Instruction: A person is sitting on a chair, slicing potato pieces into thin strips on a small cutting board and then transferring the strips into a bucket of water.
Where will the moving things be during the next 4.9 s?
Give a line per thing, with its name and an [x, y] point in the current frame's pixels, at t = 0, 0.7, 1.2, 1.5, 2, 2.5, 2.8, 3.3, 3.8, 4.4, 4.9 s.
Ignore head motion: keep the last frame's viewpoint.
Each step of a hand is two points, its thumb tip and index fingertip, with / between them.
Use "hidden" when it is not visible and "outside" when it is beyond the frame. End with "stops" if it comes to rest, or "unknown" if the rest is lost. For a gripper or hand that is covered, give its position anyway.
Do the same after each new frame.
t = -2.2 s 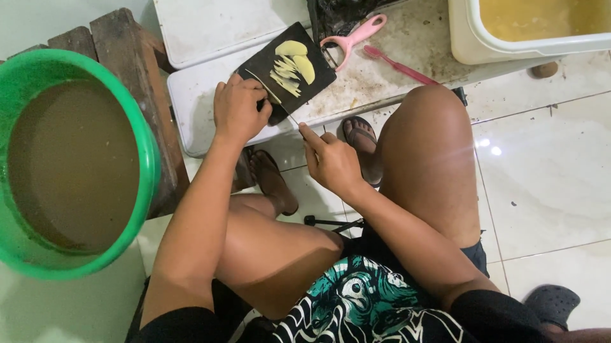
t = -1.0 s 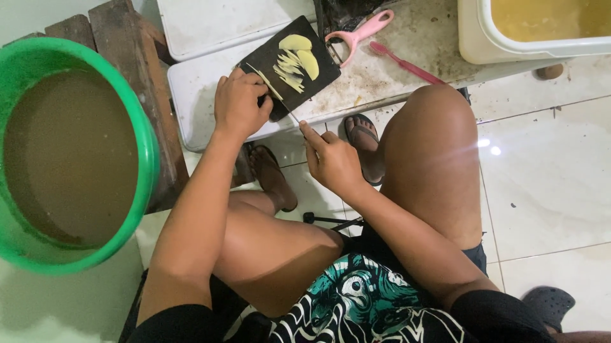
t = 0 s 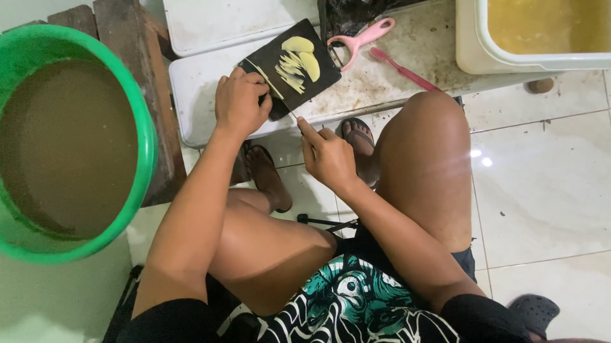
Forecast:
kitchen knife: [289, 111] [288, 111] [300, 114] [301, 108] [288, 112] [291, 114] [306, 115] [287, 113] [287, 113] [290, 116] [305, 115]
right hand: [307, 139]/[298, 120] [306, 138]/[297, 120] [318, 145]/[311, 130] [318, 138]/[311, 122] [307, 140]/[298, 124] [309, 142]/[301, 125] [324, 144]/[316, 128] [306, 141]/[297, 122] [304, 141]/[297, 120] [309, 143]/[299, 124] [322, 145]/[315, 128]

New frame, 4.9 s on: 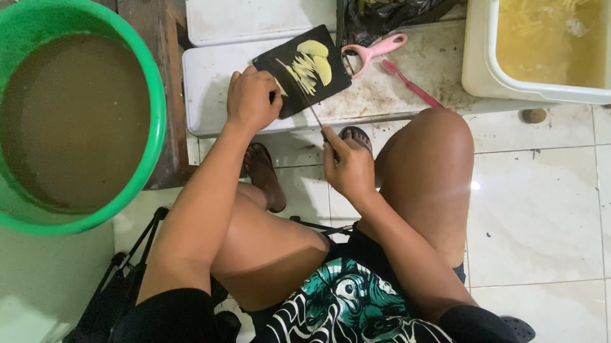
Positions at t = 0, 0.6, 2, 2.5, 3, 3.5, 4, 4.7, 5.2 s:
kitchen knife: [315, 115] [298, 114] [310, 107] [321, 107] [321, 105] [321, 105] [316, 105] [300, 116] [299, 116]
left hand: [276, 96]/[276, 96] [278, 96]/[277, 93] [280, 91]/[271, 89] [270, 83]/[267, 78] [264, 88]/[265, 88] [290, 90]/[291, 80] [281, 83]/[292, 61] [268, 98]/[275, 100] [274, 91]/[272, 90]
right hand: [328, 146]/[323, 129] [313, 143]/[307, 125] [324, 135]/[320, 116] [332, 137]/[327, 118] [337, 139]/[327, 122] [343, 134]/[329, 119] [330, 138]/[326, 117] [315, 141]/[311, 123] [314, 142]/[310, 123]

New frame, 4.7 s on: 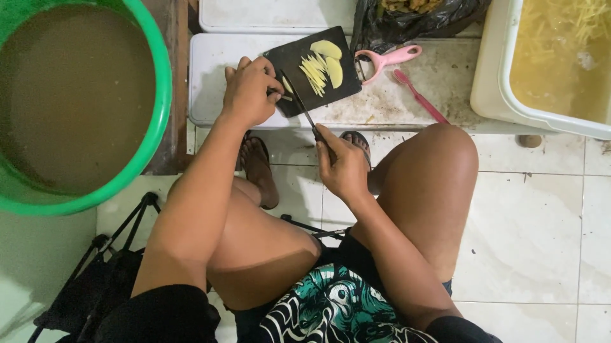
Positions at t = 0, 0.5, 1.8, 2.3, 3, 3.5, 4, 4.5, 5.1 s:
kitchen knife: [308, 117] [307, 117] [317, 122] [327, 116] [374, 101] [378, 101] [374, 106] [308, 118] [316, 113]
potato slice: [334, 71] [334, 71] [334, 71] [334, 71] [334, 71] [338, 71] [311, 64] [258, 86] [286, 87]
left hand: [276, 95]/[283, 97] [283, 88]/[281, 87] [260, 65]/[264, 60] [303, 95]/[302, 80] [320, 74]/[331, 66] [319, 69]/[340, 68] [319, 66]/[319, 63] [252, 85]/[251, 79] [280, 89]/[275, 82]
right hand: [321, 144]/[319, 126] [320, 145]/[317, 126] [334, 150]/[329, 130] [341, 145]/[333, 129] [383, 135]/[385, 116] [385, 134]/[389, 114] [382, 134]/[383, 115] [326, 143]/[319, 127] [329, 139]/[325, 123]

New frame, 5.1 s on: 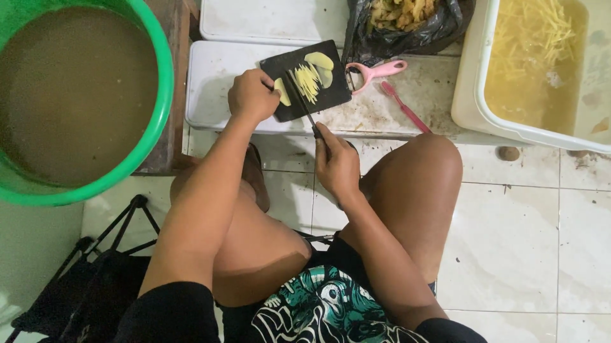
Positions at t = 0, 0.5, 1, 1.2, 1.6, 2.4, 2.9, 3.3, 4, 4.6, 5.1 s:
kitchen knife: [309, 116] [303, 120] [303, 121] [302, 121] [301, 120] [301, 121] [300, 121] [305, 130] [300, 122] stops
left hand: [275, 93]/[271, 87] [280, 97]/[278, 100] [277, 98]/[276, 98] [278, 98]/[278, 96] [279, 98]/[282, 88] [277, 98]/[278, 99] [276, 96]/[275, 101] stops
right hand: [320, 141]/[317, 125] [312, 147]/[312, 127] [309, 149]/[309, 128] [310, 149]/[309, 128] [306, 149]/[307, 128] [307, 152]/[308, 131] [306, 151]/[306, 130] [312, 158]/[311, 139] [308, 152]/[308, 132] stops

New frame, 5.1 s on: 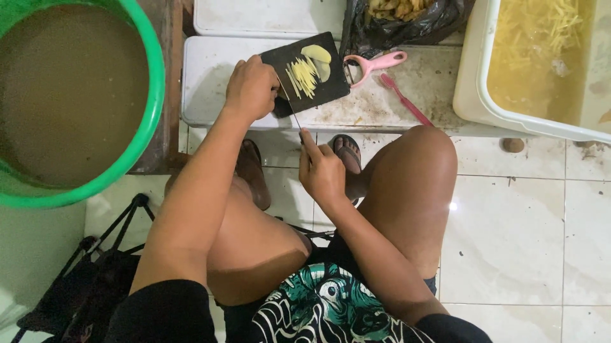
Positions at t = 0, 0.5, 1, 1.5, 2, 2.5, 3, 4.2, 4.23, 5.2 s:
kitchen knife: [296, 120] [301, 127] [308, 121] [294, 119] [312, 133] [293, 123] stops
left hand: [271, 90]/[267, 100] [274, 89]/[269, 99] [270, 90]/[271, 99] [272, 90]/[267, 101] [272, 89]/[275, 97] [274, 93]/[274, 89] [276, 93]/[274, 88] [267, 87]/[268, 91] [268, 88]/[268, 92] [274, 87]/[268, 98]
right hand: [305, 151]/[304, 130] [309, 155]/[308, 137] [317, 149]/[315, 131] [302, 148]/[300, 128] [324, 164]/[322, 145] [301, 153]/[300, 131] stops

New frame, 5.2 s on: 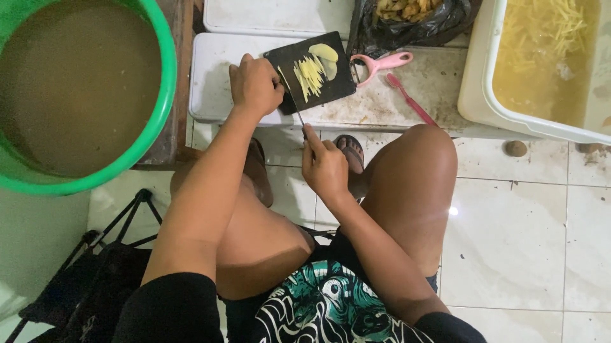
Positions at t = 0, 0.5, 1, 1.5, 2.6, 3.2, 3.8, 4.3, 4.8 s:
kitchen knife: [300, 116] [306, 119] [301, 120] [305, 122] [315, 117] [361, 107] [367, 105] [365, 107] [304, 116]
potato slice: [324, 51] [324, 51] [324, 51] [324, 51] [324, 51] [324, 51] [330, 55] [318, 36] [271, 75]
left hand: [281, 84]/[275, 94] [270, 78]/[273, 88] [271, 80]/[271, 83] [279, 81]/[274, 81] [292, 87]/[295, 87] [307, 54]/[311, 48] [316, 60]/[330, 49] [314, 39]/[320, 39] [262, 75]/[262, 69]
right hand: [308, 145]/[307, 126] [316, 147]/[314, 128] [309, 148]/[307, 128] [315, 149]/[311, 133] [330, 144]/[322, 129] [377, 132]/[372, 116] [383, 133]/[376, 115] [374, 132]/[372, 118] [315, 139]/[314, 123]

